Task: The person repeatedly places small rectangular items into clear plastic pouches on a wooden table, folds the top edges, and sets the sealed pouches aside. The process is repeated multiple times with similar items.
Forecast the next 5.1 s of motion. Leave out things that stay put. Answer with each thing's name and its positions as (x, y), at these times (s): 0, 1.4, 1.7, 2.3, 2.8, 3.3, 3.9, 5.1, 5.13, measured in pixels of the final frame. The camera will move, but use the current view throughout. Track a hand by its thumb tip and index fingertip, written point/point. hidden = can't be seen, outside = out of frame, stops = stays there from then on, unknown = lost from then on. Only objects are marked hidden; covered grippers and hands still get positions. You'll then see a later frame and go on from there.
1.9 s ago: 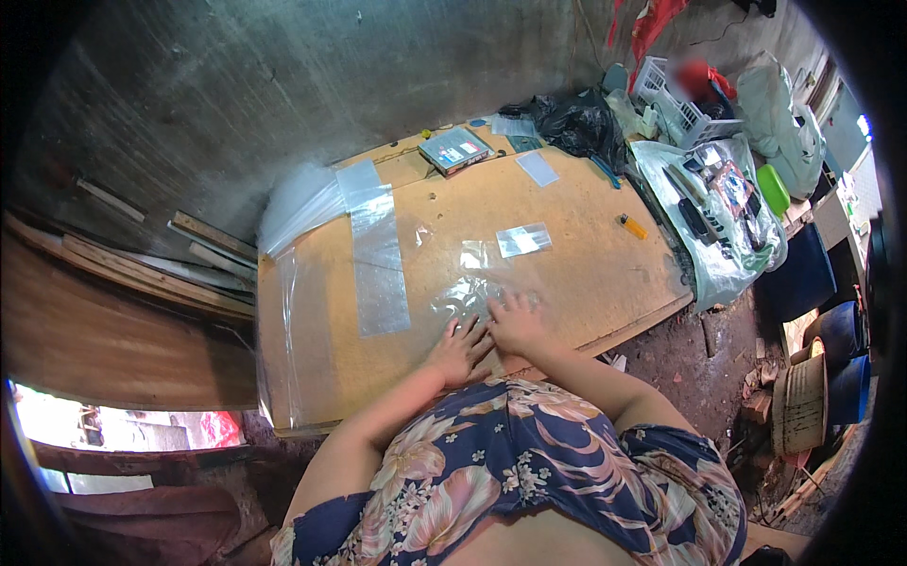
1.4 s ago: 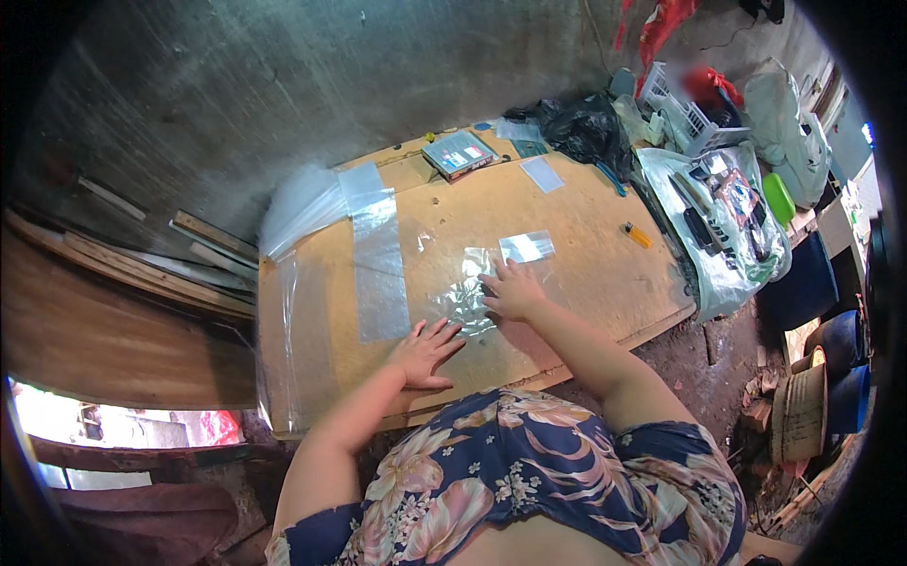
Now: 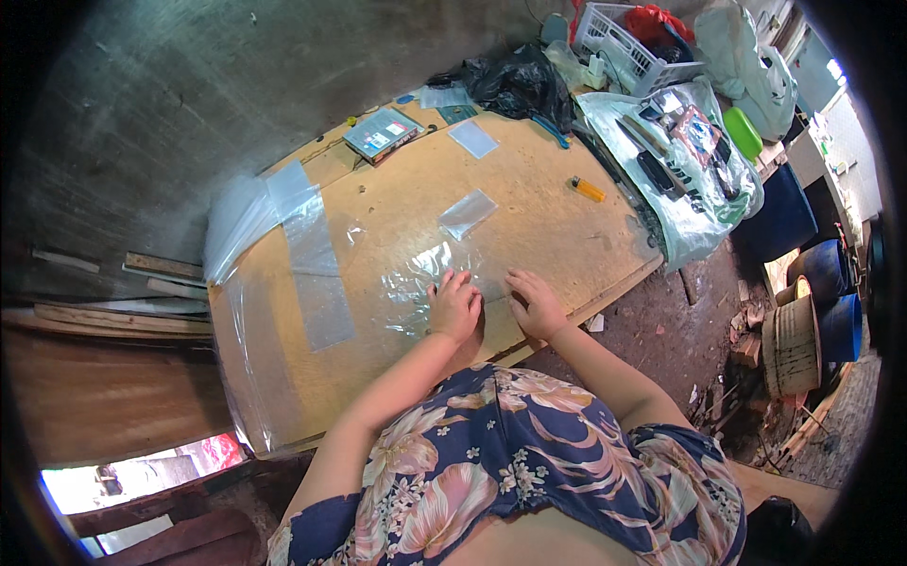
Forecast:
large clear plastic sheet: (428, 290) (428, 290) (428, 290) (428, 290) (428, 290) (428, 290) (428, 290) (423, 266) (418, 269)
small dark hand tool: hidden hidden hidden hidden (647, 245) (499, 280) (490, 284) (569, 254) (570, 254)
left hand: (479, 299)/(474, 291) (484, 297)/(478, 270) stops

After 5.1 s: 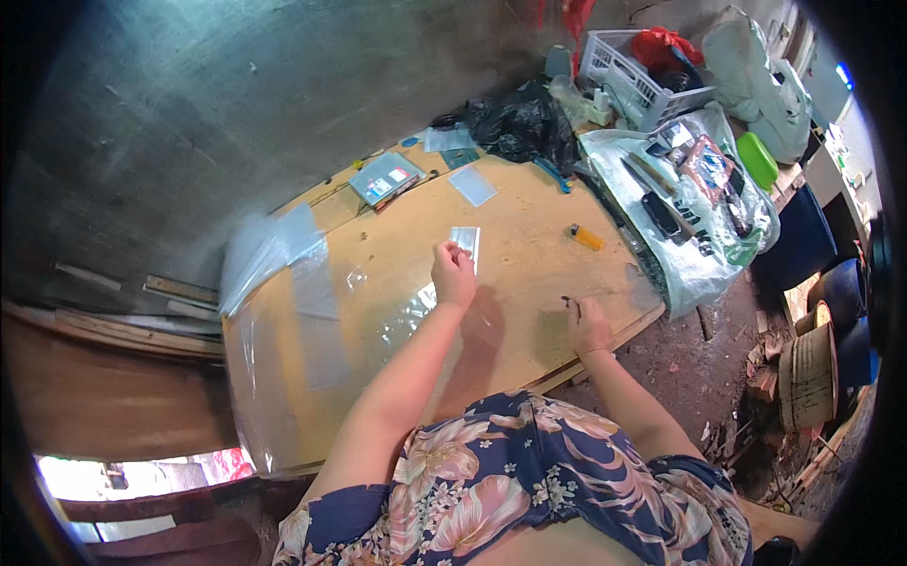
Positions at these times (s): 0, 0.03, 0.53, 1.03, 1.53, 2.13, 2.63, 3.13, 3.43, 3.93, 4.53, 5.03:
large clear plastic sheet: (421, 308) (416, 311) (421, 319) (403, 321) (444, 318) (442, 297) (439, 298) (448, 302) (434, 313) (424, 323) (431, 314) (431, 314)
small dark hand tool: (565, 300) (566, 300) (577, 284) (427, 288) (526, 281) (563, 276) (487, 261) (488, 267) (506, 254) (481, 289) (481, 301) (475, 308)
left hand: (466, 255)/(464, 253) (456, 253)/(455, 252) (372, 298)/(369, 299) (364, 342)/(358, 335) (376, 356)/(367, 343) (492, 309)/(485, 272) (486, 294)/(477, 296) (447, 331)/(448, 335) (351, 366)/(353, 364) (342, 370)/(342, 368) (344, 396)/(330, 376) (368, 398)/(358, 379)
right hand: (570, 302)/(576, 307) (571, 302)/(576, 307) (578, 286)/(579, 285) (428, 288)/(422, 285) (530, 282)/(525, 279) (567, 275)/(561, 280) (496, 258)/(490, 264) (490, 262)/(484, 268) (507, 252)/(501, 257) (485, 285)/(478, 291) (487, 298)/(480, 304) (480, 305)/(473, 310)

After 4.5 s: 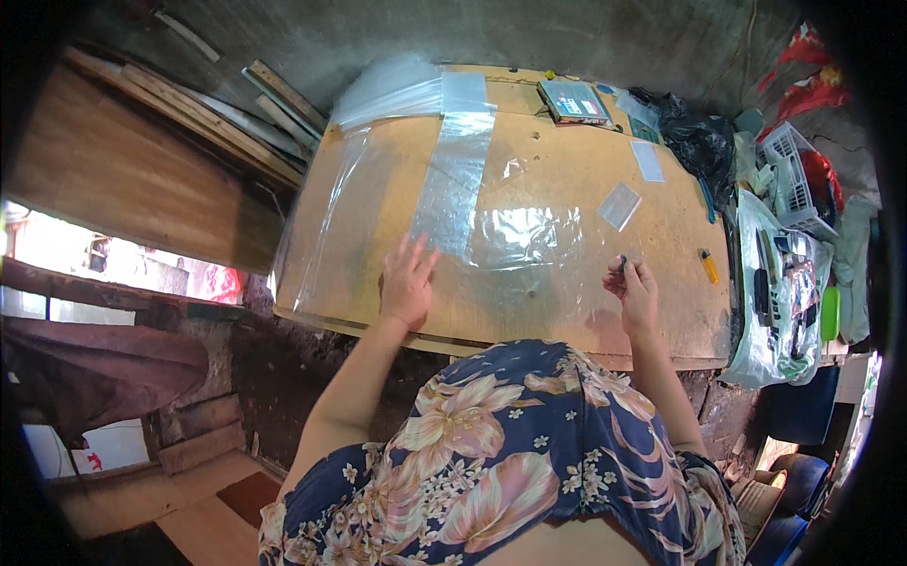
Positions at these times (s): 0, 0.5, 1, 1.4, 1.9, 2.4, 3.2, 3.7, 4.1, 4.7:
large clear plastic sheet: (519, 252) (519, 252) (519, 252) (519, 252) (519, 252) (519, 252) (519, 252) (519, 252) (539, 250) (363, 224)
small dark hand tool: (621, 262) (613, 264) (594, 265) (495, 263) (470, 264) (471, 267) (730, 329) (720, 336) hidden hidden
left hand: (427, 273)/(427, 246) (451, 289)/(453, 264) (458, 283)/(460, 258) (460, 284)/(460, 258) (463, 284)/(460, 258) (462, 285)/(460, 260) (461, 299)/(463, 268) (503, 319)/(507, 307) (518, 294)/(520, 290) (301, 241)/(298, 236)
right hand: (628, 262)/(618, 264) (618, 265)/(609, 265) (600, 263)/(590, 266) (503, 263)/(509, 261) (479, 267)/(483, 264) (480, 270)/(483, 267) (727, 329)/(731, 329) (717, 342)/(717, 341) (625, 313)/(636, 295) (416, 186)/(415, 182)

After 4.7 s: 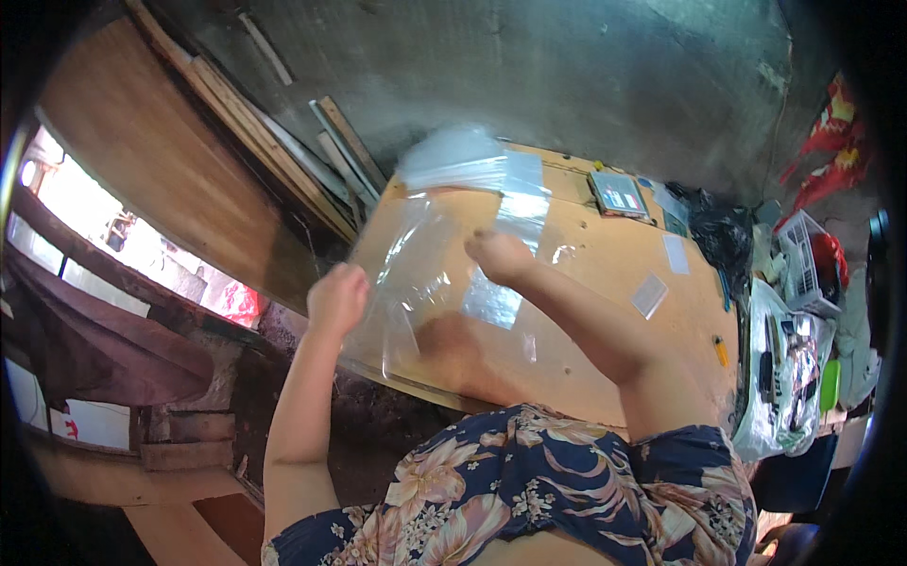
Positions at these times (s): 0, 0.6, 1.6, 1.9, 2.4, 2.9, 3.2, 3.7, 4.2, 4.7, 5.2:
large clear plastic sheet: (414, 283) (401, 268) stops
stack of long clear plastic strips: (510, 233) (510, 233) (501, 278) (501, 250) stops
large clear plastic sheet: hidden hidden (693, 260) (672, 285) (650, 343) (626, 355) (624, 342) (630, 339) (635, 344) (629, 324) (612, 339)
left hand: (365, 290)/(362, 285) (370, 322)/(370, 314) (507, 334)/(509, 303) (544, 288)/(535, 258) (615, 327)/(617, 324) (608, 295)/(598, 304) (609, 287)/(598, 309) (629, 346)/(627, 343) (627, 361)/(630, 355) (585, 308)/(585, 316) (582, 326)/(580, 333)
right hand: (481, 260)/(479, 256) (443, 245)/(440, 239) (726, 254)/(724, 253) (689, 285)/(682, 281) (698, 301)/(701, 295) (638, 355)/(638, 342) (634, 345)/(646, 349) (651, 334)/(638, 309) (624, 344)/(626, 318) (672, 314)/(668, 312) (660, 309)/(658, 312)

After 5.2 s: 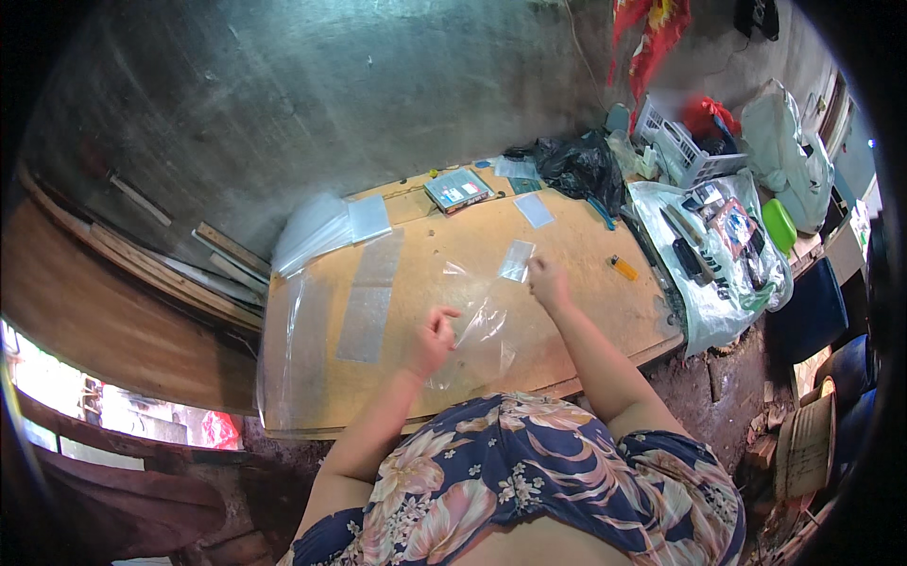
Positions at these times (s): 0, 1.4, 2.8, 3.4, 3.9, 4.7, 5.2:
small shiny plastic pouch: (517, 260) (510, 248) (497, 339) (512, 308) (520, 313) (536, 323) (535, 324)
left hand: (445, 321)/(446, 327) (478, 373)/(469, 341) (499, 315)/(498, 321) (494, 311)/(487, 330) (504, 310)/(503, 312) (525, 343)/(523, 321) (530, 325)/(525, 303)
right hand: (525, 268)/(527, 271) (513, 259)/(532, 256) (577, 257)/(591, 244) (530, 293)/(531, 293) (534, 296)/(532, 302) (553, 331)/(553, 313) (548, 331)/(550, 311)

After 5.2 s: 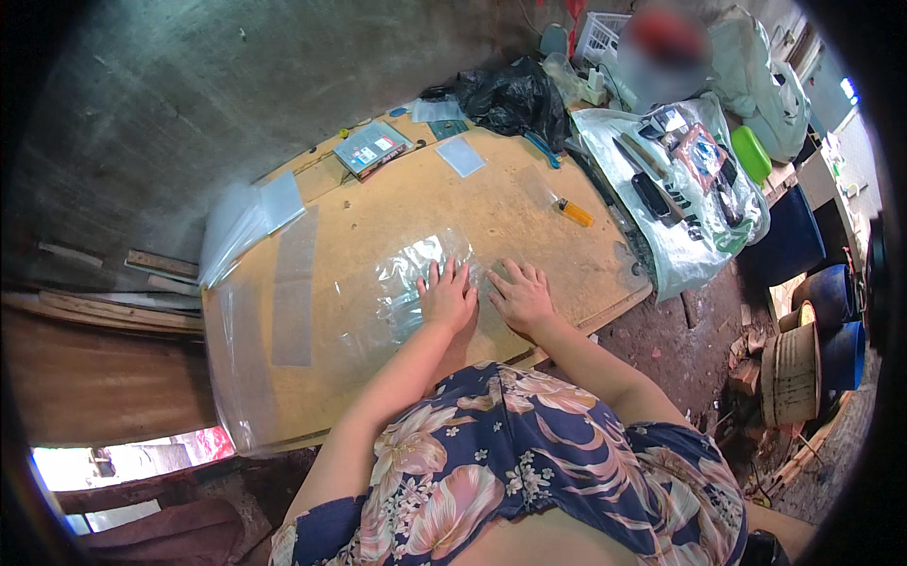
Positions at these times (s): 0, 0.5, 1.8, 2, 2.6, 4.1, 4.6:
small shiny plastic pouch: (479, 287) (478, 285) hidden hidden hidden (397, 323) (397, 323)
small dark hand tool: hidden hidden (490, 274) (485, 271) (481, 272) (569, 266) (572, 263)
large clear plastic sheet: (405, 293) (405, 293) (405, 293) (405, 293) (405, 293) (382, 302) (380, 301)
left hand: (474, 291)/(464, 266) (478, 290)/(463, 263) (478, 296)/(464, 267) (479, 291)/(465, 262) (480, 291)/(465, 263) (337, 353)/(341, 336) (323, 353)/(311, 335)
right hand: (493, 297)/(493, 273) (492, 296)/(492, 272) (497, 276)/(500, 274) (488, 269)/(490, 267) (488, 277)/(488, 273) (568, 269)/(574, 262) (569, 267)/(576, 260)

